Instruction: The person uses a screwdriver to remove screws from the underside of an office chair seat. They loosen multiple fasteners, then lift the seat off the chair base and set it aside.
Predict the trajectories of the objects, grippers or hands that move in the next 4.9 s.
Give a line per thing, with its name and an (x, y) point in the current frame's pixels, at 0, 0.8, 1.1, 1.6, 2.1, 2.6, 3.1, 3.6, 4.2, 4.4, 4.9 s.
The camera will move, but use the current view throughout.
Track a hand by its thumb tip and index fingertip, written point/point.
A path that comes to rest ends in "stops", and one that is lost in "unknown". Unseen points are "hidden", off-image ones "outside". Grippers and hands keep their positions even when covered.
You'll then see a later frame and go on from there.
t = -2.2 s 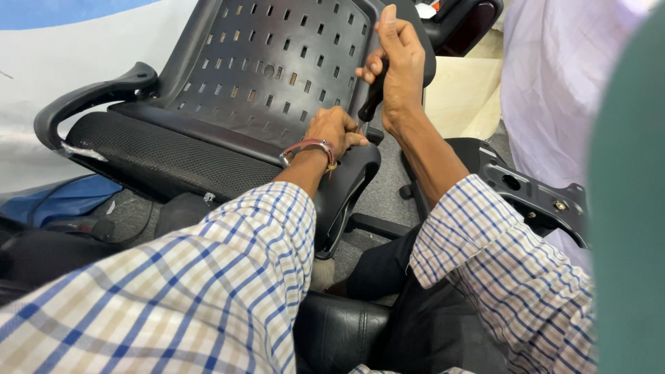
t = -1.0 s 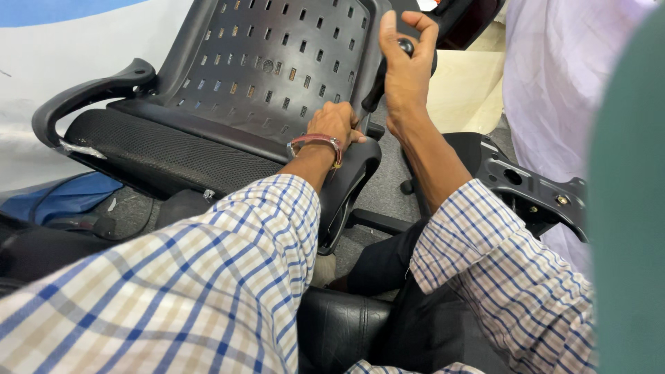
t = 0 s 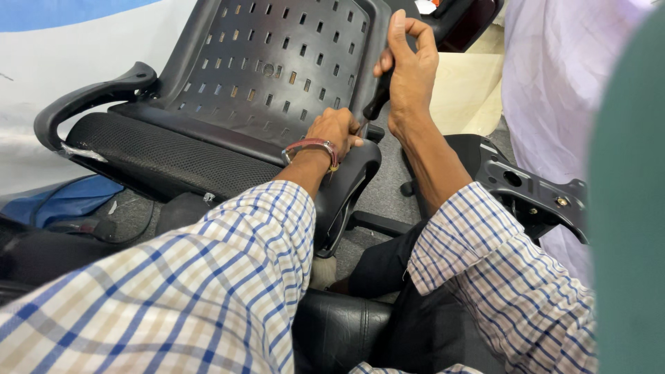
black-handled screwdriver: (378, 98) (368, 86) (365, 86) (365, 88) (370, 90) (365, 94) (366, 98) (370, 101) (362, 97) (362, 102) (368, 99)
left hand: (361, 144)/(357, 134) (359, 130)/(355, 128) (358, 135)/(348, 127) (356, 133)/(349, 126) (354, 127)/(359, 118) (359, 134)/(349, 121) (354, 134)/(355, 129) (357, 141)/(346, 132) (350, 136)/(348, 132) (350, 139)/(349, 132) (352, 145)/(342, 136)
right hand: (398, 15)/(391, 29) (382, 47)/(382, 25) (373, 61)/(390, 27) (363, 69)/(390, 26) (365, 65)/(386, 22) (349, 79)/(377, 41) (359, 75)/(383, 66) (358, 86)/(394, 65) (355, 77)/(387, 61) (357, 81)/(386, 71) (353, 78)/(383, 58)

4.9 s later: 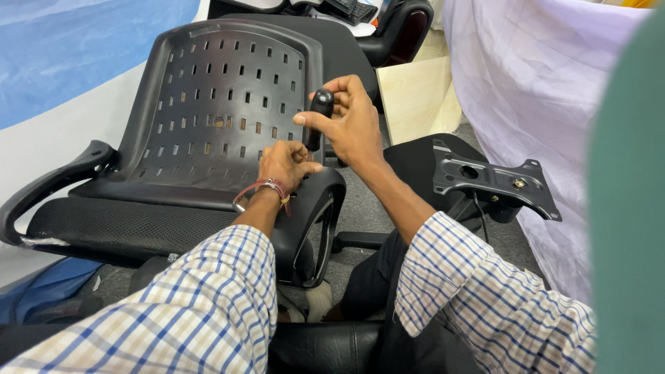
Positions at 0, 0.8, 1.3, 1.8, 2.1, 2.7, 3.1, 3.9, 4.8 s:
black-handled screwdriver: (315, 131) (309, 120) (309, 122) (312, 121) (305, 120) (309, 126) stops
left hand: (318, 172)/(308, 165) (318, 159)/(317, 150) (318, 166)/(308, 155) (315, 165)/(302, 153) (315, 158)/(313, 147) (318, 160)/(315, 152) (316, 163)/(306, 157) (317, 167)/(306, 160) (320, 159)/(320, 149)
right hand: (295, 116)/(321, 91) (309, 101)/(306, 69) (304, 117)/(319, 61) (297, 110)/(302, 68) (303, 108)/(298, 65) (307, 116)/(310, 84) (309, 116)/(320, 90) (298, 118)/(307, 90) (299, 116)/(316, 81)

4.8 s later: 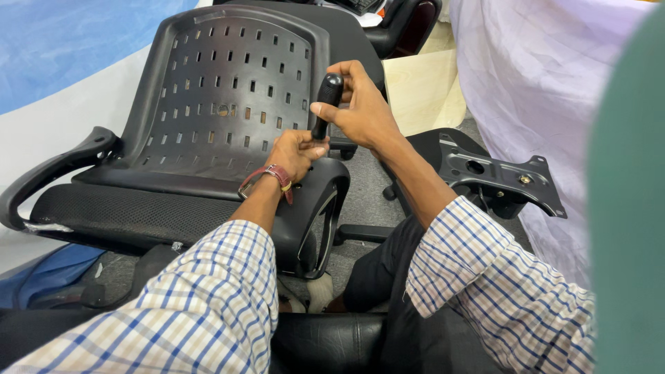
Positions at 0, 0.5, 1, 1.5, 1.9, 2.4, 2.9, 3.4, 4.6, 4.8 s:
black-handled screwdriver: (323, 116) (322, 115) (319, 119) (320, 123) (318, 120) (317, 118) (318, 117) (325, 119) (339, 123) (338, 130)
left hand: (327, 151)/(328, 141) (325, 151)/(317, 145) (319, 158)/(318, 152) (321, 161)/(317, 156) (322, 161)/(318, 154) (320, 158)/(317, 154) (322, 158)/(317, 155) (325, 162)/(319, 159) (326, 168)/(320, 161) (326, 169)/(321, 162)
right hand: (309, 107)/(327, 71) (313, 100)/(333, 85) (310, 85)/(337, 78) (310, 97)/(334, 91) (310, 92)/(313, 85) (313, 102)/(300, 81) (321, 85)/(346, 85) (317, 94)/(336, 85) (325, 112)/(335, 83) (335, 107)/(365, 106)

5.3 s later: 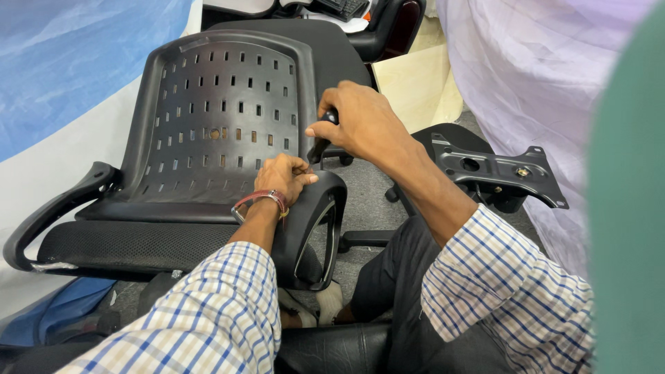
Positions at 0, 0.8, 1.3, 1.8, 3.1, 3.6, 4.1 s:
black-handled screwdriver: (321, 142) (315, 137) (313, 140) (308, 136) (304, 138) stops
right hand: (308, 133)/(328, 113) (308, 120)/(313, 102) (304, 129)/(301, 112) (312, 123)/(287, 107) (308, 125)/(282, 118) (300, 117)/(286, 106) (285, 122)/(282, 90)

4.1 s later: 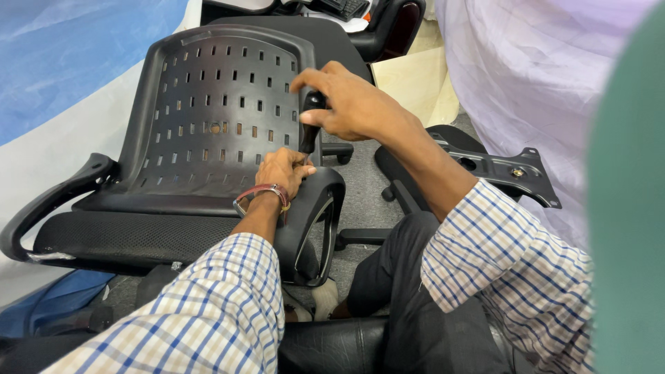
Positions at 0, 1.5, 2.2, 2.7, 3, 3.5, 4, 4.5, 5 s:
black-handled screwdriver: (310, 131) (314, 125) (302, 125) (307, 123) (303, 124) (307, 121) (326, 117) stops
left hand: (315, 171)/(310, 166) (312, 167)/(312, 165) (314, 166)/(311, 159) (318, 163)/(317, 152) (315, 169)/(303, 164) (310, 171)/(303, 155) (312, 190)/(287, 181) (296, 191)/(277, 181) (289, 193)/(273, 183)
right hand: (294, 118)/(292, 87) (326, 115)/(312, 111) (302, 113)/(299, 84) (313, 107)/(287, 74) (296, 105)/(292, 73) (301, 106)/(303, 72) (329, 88)/(335, 67) stops

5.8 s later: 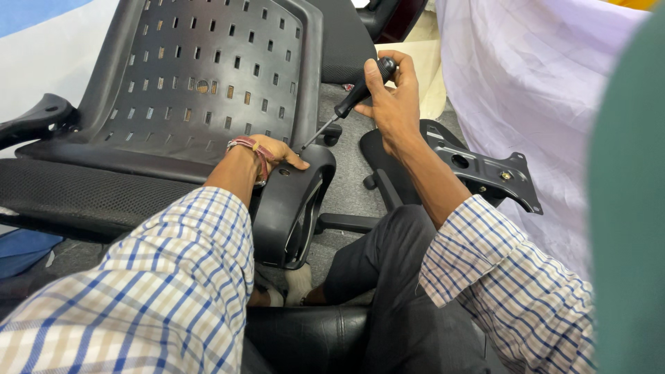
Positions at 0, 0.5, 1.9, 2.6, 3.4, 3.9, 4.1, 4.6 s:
black-handled screwdriver: (348, 103) (344, 102) (328, 98) (327, 97) (344, 91) (383, 122) (394, 144) (434, 188)
small metal screw: hidden hidden hidden (298, 154) (333, 136) (357, 123) (390, 124) (433, 172)
left hand: (305, 164)/(296, 166) (306, 164)/(297, 164) (302, 165)/(296, 170) (306, 161)/(301, 149) (308, 146)/(297, 138) (356, 111)/(350, 118) (391, 114)/(388, 119) (437, 156)/(434, 160)
right hand: (368, 63)/(375, 58) (362, 60)/(371, 54) (336, 64)/(343, 43) (324, 76)/(336, 46) (350, 65)/(366, 42) (382, 100)/(401, 84) (396, 120)/(411, 111) (443, 165)/(452, 160)

